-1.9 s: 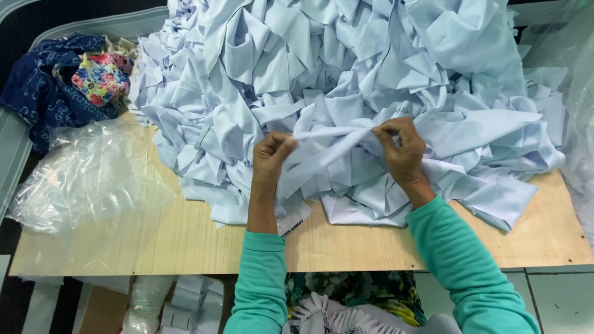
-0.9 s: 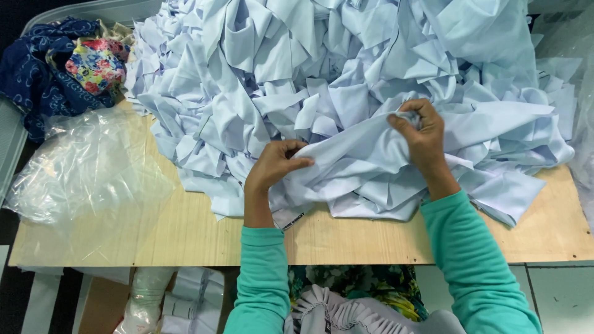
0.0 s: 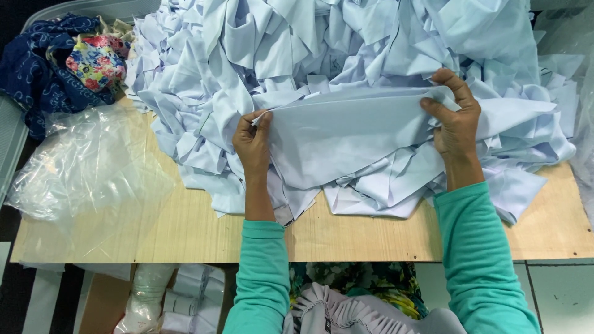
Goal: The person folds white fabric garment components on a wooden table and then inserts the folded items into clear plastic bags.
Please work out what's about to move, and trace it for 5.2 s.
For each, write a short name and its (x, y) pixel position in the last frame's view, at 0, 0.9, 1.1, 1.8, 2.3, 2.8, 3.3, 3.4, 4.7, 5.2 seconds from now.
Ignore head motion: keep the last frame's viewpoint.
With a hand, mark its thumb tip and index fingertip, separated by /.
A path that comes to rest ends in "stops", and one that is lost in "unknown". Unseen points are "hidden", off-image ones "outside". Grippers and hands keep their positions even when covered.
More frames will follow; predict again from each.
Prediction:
white curved fabric panel: (343, 132) (344, 131) (345, 130) (354, 205) (357, 215) (360, 214) (360, 217) (361, 216) (362, 211) (357, 212)
left hand: (267, 115)/(264, 113) (266, 111)/(267, 118) (284, 130)/(265, 117) (277, 200)/(283, 188) (274, 210)/(277, 200) (285, 208)/(281, 197) (287, 195)/(280, 183) (284, 194)/(279, 185) (284, 194)/(281, 187) (272, 206)/(269, 195)
right hand: (422, 98)/(440, 77) (425, 90)/(424, 93) (423, 100)/(422, 100) (423, 184)/(425, 175) (440, 200)/(448, 182) (447, 192)/(444, 180) (441, 197)/(445, 181) (442, 196)/(446, 181) (443, 176)/(449, 174) (449, 204)/(450, 199)

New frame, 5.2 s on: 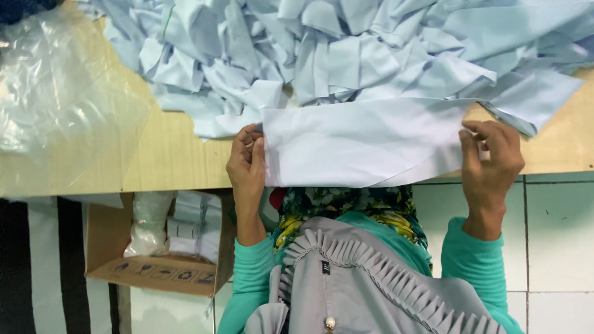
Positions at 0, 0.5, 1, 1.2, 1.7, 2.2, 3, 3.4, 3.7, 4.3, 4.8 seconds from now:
white curved fabric panel: (357, 144) (358, 146) (355, 143) (356, 143) (353, 141) (365, 135) (369, 132) stops
left hand: (259, 140)/(255, 127) (269, 199)/(257, 200) (279, 197)/(280, 196) (272, 203)/(276, 193) (249, 188)/(268, 184) (250, 145)/(261, 139) (288, 145)/(284, 126) (258, 135)/(258, 120) (283, 131)/(286, 112) (287, 126)/(289, 121) (275, 118)/(279, 110)
right hand: (465, 130)/(467, 124) (328, 195)/(326, 191) (322, 188)/(312, 183) (324, 188)/(313, 182) (334, 177)/(317, 172) (320, 139)/(317, 140) (314, 128)/(316, 128) (314, 130)/(316, 128) (316, 135)/(313, 127) (318, 130)/(313, 124) (323, 124)/(318, 118)

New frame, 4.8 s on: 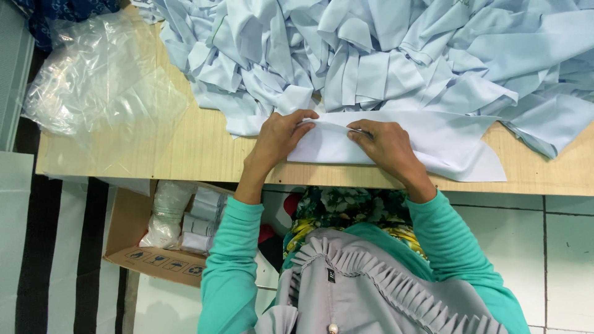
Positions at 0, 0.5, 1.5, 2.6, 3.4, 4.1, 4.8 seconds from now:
white curved fabric panel: (397, 141) (394, 142) (395, 143) (391, 144) (395, 144) (408, 142) (411, 139)
left hand: (310, 125)/(314, 118) (305, 128)/(296, 118) (306, 125)/(300, 122) (300, 124)/(285, 123) (357, 151)/(344, 117) stops
right hand: (356, 134)/(351, 129) (353, 129)/(351, 129) (357, 137)/(355, 137) (356, 132)/(356, 136) (411, 154)/(401, 137) (477, 182)/(487, 167) (496, 192)/(495, 189)

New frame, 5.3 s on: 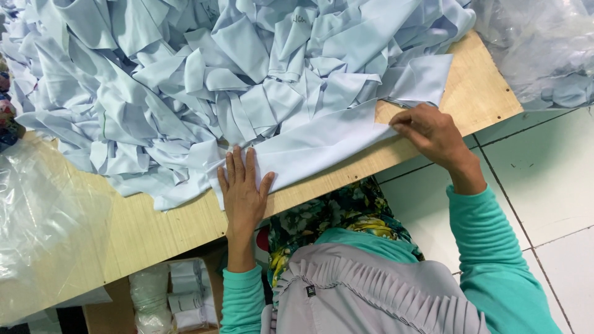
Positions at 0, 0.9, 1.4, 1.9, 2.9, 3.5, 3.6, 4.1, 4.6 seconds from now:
white curved fabric panel: (308, 148) (310, 147) (308, 149) (306, 150) (302, 153) (300, 152) (301, 152) (299, 151) (295, 156)
left hand: (273, 175)/(250, 150) (269, 172)/(247, 151) (269, 172)/(247, 151) (269, 172)/(247, 151) (259, 169)/(246, 155) (252, 157)/(247, 158) (249, 158)/(245, 159) (246, 159)/(243, 153) (336, 172)/(330, 151)
right hand: (396, 126)/(394, 123) (355, 140)/(359, 132) (344, 149)/(346, 139) (345, 140)/(346, 136) (343, 137)/(339, 134) stops

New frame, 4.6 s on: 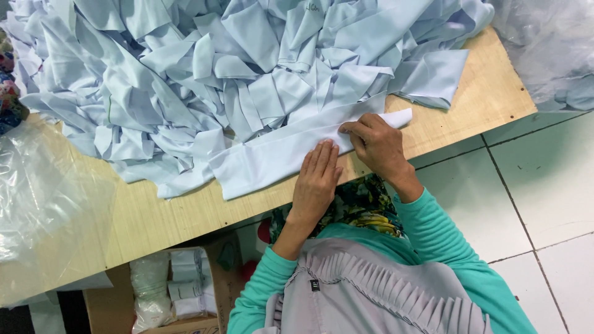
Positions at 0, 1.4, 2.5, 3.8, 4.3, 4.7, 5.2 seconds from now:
white curved fabric panel: (302, 149) (294, 153) (277, 160) (276, 158) (277, 155) stops
left hand: (343, 167)/(338, 145) (351, 162)/(344, 143) (326, 139)/(316, 110) (309, 145)/(304, 114) (328, 172)/(329, 154) (342, 173)/(323, 147) (344, 172)/(323, 146)
right hand: (353, 130)/(345, 127) (358, 142)/(354, 137) (345, 156)/(323, 137) (339, 152)/(329, 131) (340, 151)/(328, 130) (340, 151)/(327, 130) (336, 147)/(351, 136)

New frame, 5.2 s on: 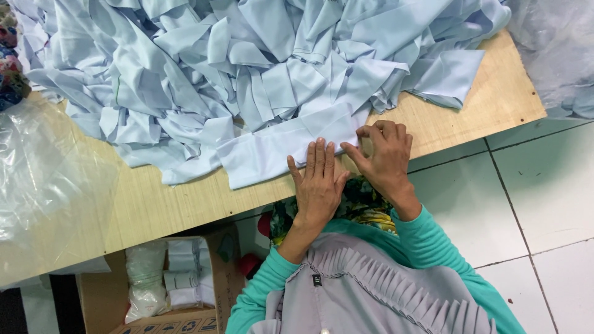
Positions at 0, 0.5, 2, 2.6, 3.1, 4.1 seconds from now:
white curved fabric panel: (285, 147) (280, 149) (273, 150) (274, 149) (274, 148) (260, 152)
left hand: (350, 170)/(331, 142) (323, 153)/(329, 141) (307, 126)/(306, 107) (310, 152)/(313, 138) (309, 156)/(307, 139) (288, 143)/(270, 117)
right hand: (344, 144)/(360, 134) (335, 147)/(347, 139) (323, 155)/(317, 148) (325, 155)/(316, 151) (322, 151)/(335, 141) (313, 157)/(302, 152)

